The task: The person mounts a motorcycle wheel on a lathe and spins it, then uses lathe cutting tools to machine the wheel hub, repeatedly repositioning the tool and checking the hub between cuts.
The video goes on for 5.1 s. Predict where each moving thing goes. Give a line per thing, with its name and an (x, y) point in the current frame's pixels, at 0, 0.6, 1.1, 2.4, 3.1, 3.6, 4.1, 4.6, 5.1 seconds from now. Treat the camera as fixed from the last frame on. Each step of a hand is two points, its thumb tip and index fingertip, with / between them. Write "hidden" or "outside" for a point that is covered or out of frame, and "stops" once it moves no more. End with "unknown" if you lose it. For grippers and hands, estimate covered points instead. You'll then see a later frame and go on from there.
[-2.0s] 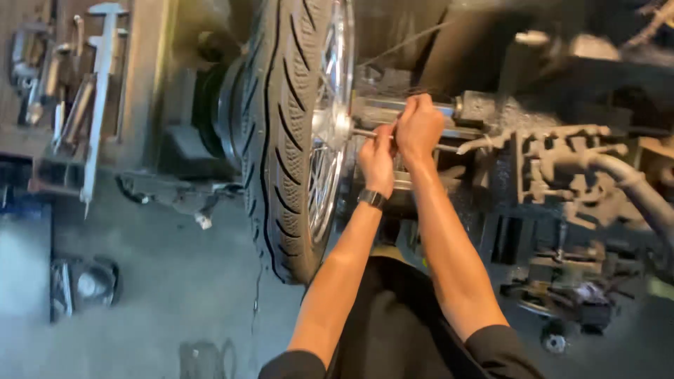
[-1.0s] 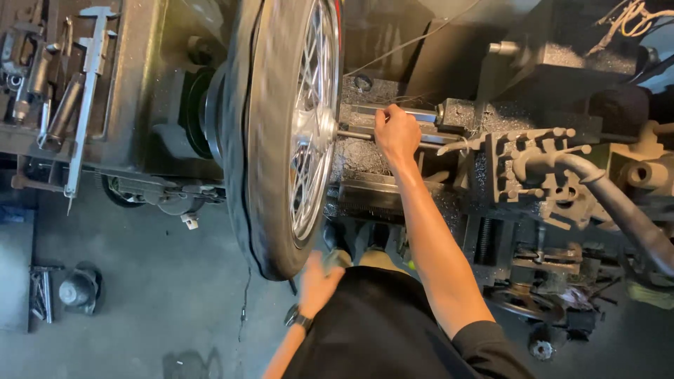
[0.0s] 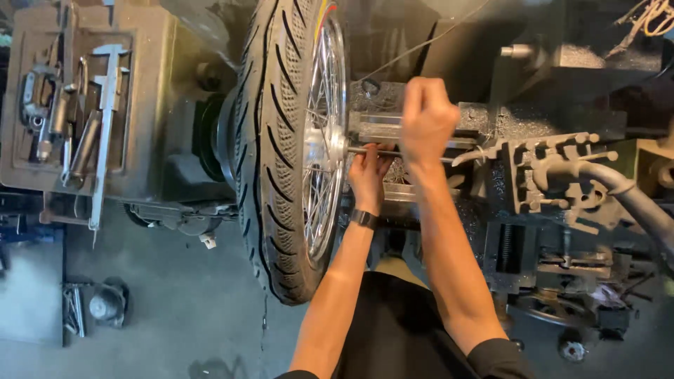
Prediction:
spoked motorcycle wheel: (293, 145) (293, 145) (294, 148) (296, 156) (292, 148) (291, 151) (291, 151) (296, 160) (292, 154)
left hand: (371, 145)/(378, 145) (317, 237)/(276, 204) (325, 292)/(296, 278) (418, 284)/(408, 251) (330, 287)/(324, 301) (373, 151)/(374, 140) (373, 163)/(383, 169) (310, 265)/(256, 245) (379, 253)/(371, 240)
right hand: (412, 82)/(409, 88) (385, 130)/(390, 141) (387, 134)/(393, 134) (393, 134)/(398, 137) (397, 126)/(400, 126) (402, 107)/(400, 107) (395, 130)/(398, 131) (394, 145)/(403, 148) (400, 140)/(404, 143)

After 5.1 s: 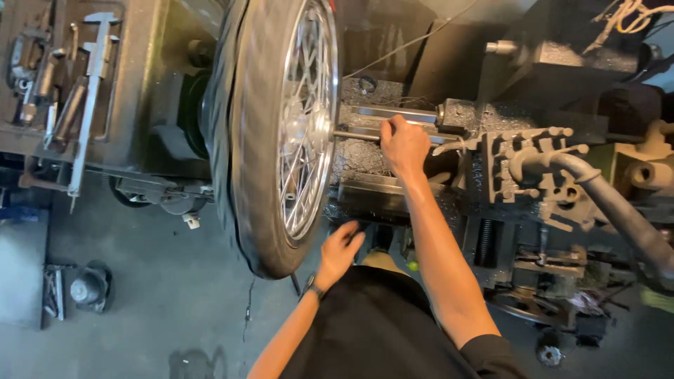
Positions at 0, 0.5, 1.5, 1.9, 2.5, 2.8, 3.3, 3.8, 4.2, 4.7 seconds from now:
thin steel rod: (384, 139) (384, 137) (347, 238) (346, 240) (349, 231) (373, 245) (125, 345) (186, 275) (172, 276) (141, 247)
small ball bearing: hidden hidden hidden (330, 127) (364, 176) (390, 214) (332, 254) (37, 129) (70, 124) (57, 131)
left hand: (360, 234)/(353, 222) (360, 131)/(368, 129) (349, 244)/(346, 244) (348, 247)/(347, 247) (352, 241)/(351, 240) (371, 253)/(367, 245) (132, 335)/(143, 317) (187, 288)/(198, 281) (172, 290)/(182, 282) (136, 269)/(149, 257)
right hand: (385, 120)/(390, 123) (416, 36)/(412, 34) (348, 146)/(347, 137) (346, 142)/(335, 130) (363, 175)/(359, 163) (393, 204)/(378, 201) (379, 263)/(374, 224) (74, 145)/(56, 115) (99, 135)/(72, 99) (77, 145)/(72, 104)

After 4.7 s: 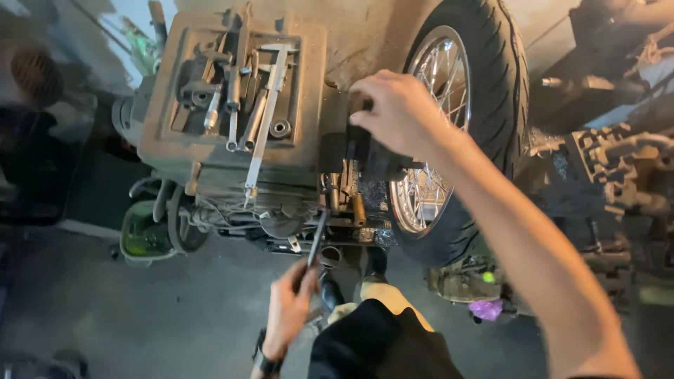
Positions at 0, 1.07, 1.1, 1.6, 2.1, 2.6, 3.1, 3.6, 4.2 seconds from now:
thin steel rod: (313, 251) (271, 247) (267, 247) (254, 244) (262, 209) (289, 200) (358, 142) (382, 76) (359, 90)
lathe chuck key: (254, 120) (254, 120) (254, 120) (248, 110) (280, 151) (311, 209) (366, 159) (404, 98) (398, 101)
left hand: (313, 272)/(317, 262) (278, 270)/(278, 253) (274, 272)/(275, 255) (263, 270)/(260, 250) (265, 225)/(267, 203) (299, 215)/(297, 193) (355, 165)/(351, 140) (367, 76)/(373, 69) (337, 95)/(299, 95)
right hand: (350, 124)/(351, 89) (280, 130)/(285, 108) (277, 128)/(282, 100) (255, 128)/(252, 125) (280, 168)/(272, 144) (318, 220)/(309, 201) (380, 197)/(380, 123) (400, 99)/(417, 90) (475, 83)/(501, 43)

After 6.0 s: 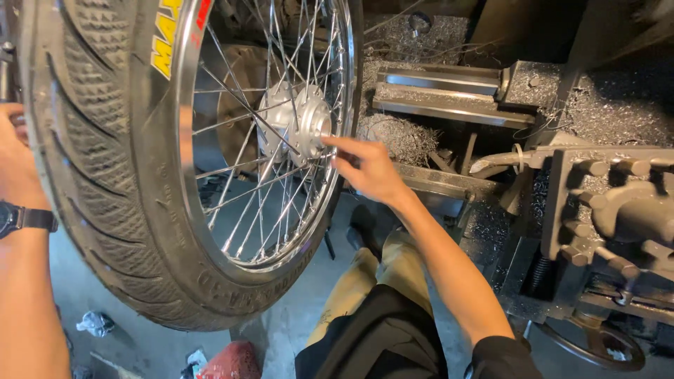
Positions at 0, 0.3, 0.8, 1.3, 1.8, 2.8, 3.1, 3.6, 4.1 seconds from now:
spoked motorcycle wheel: (200, 132) (200, 132) (226, 160) (236, 179) (242, 172) (198, 148) (195, 150) (203, 152) (206, 158)
thin steel rod: hidden (66, 106) (91, 65) (87, 80) (89, 93) (82, 126) (95, 66) (210, 116) (181, 22)
lathe chuck key: hidden hidden (168, 79) (155, 89) (135, 86) (47, 104) (101, 88) (213, 87) (213, 78)
left hand: (53, 134)/(32, 122) (35, 131)/(36, 118) (28, 88)/(20, 86) (32, 100)/(17, 93) (56, 132)/(73, 122) (85, 197)/(104, 207) (55, 104)/(88, 118) outside outside
right hand: (342, 155)/(332, 139) (393, 156)/(386, 167) (80, 203)/(147, 94) (58, 174)/(114, 104) (75, 144)/(110, 101) (33, 192)/(56, 79) (29, 205)/(72, 90) (47, 201)/(109, 97) (47, 200)/(123, 103)

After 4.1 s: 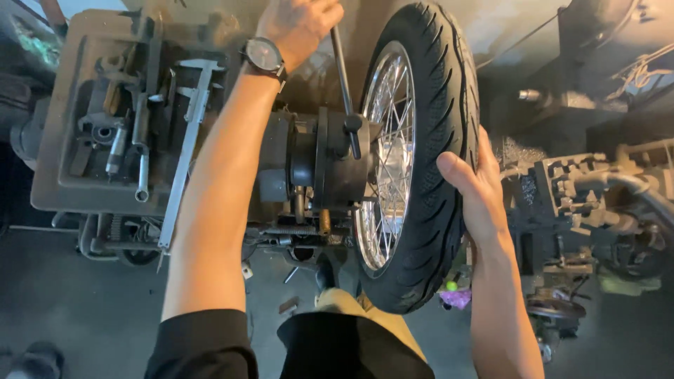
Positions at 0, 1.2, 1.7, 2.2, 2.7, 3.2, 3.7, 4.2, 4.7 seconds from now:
spoked motorcycle wheel: (417, 160) hidden outside outside (233, 338) (234, 287) (235, 259) (264, 257) (264, 257)
thin steel rod: (344, 89) (333, 154) stops
small ball bearing: hidden (373, 308) outside outside (294, 359) (300, 346) (288, 333) (366, 316) (417, 285)
left hand: (325, 18)/(326, 19) (377, 316)/(372, 302) outside outside (238, 341)/(215, 346) (237, 281)/(229, 302) (241, 269)/(237, 270) (329, 322)/(330, 317) (389, 255)/(388, 248)

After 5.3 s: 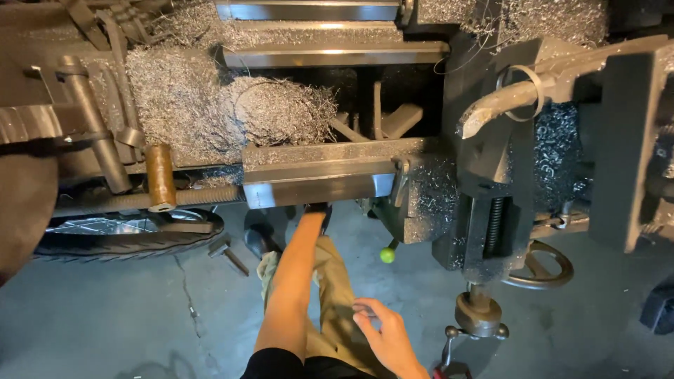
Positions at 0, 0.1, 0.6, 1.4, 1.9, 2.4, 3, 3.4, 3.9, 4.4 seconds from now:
left hand: (348, 197)/(350, 187) (351, 196)/(354, 185) (317, 253)/(317, 229) unknown
right hand: (356, 317)/(357, 301) (357, 315)/(357, 299) (342, 325)/(340, 311) unknown

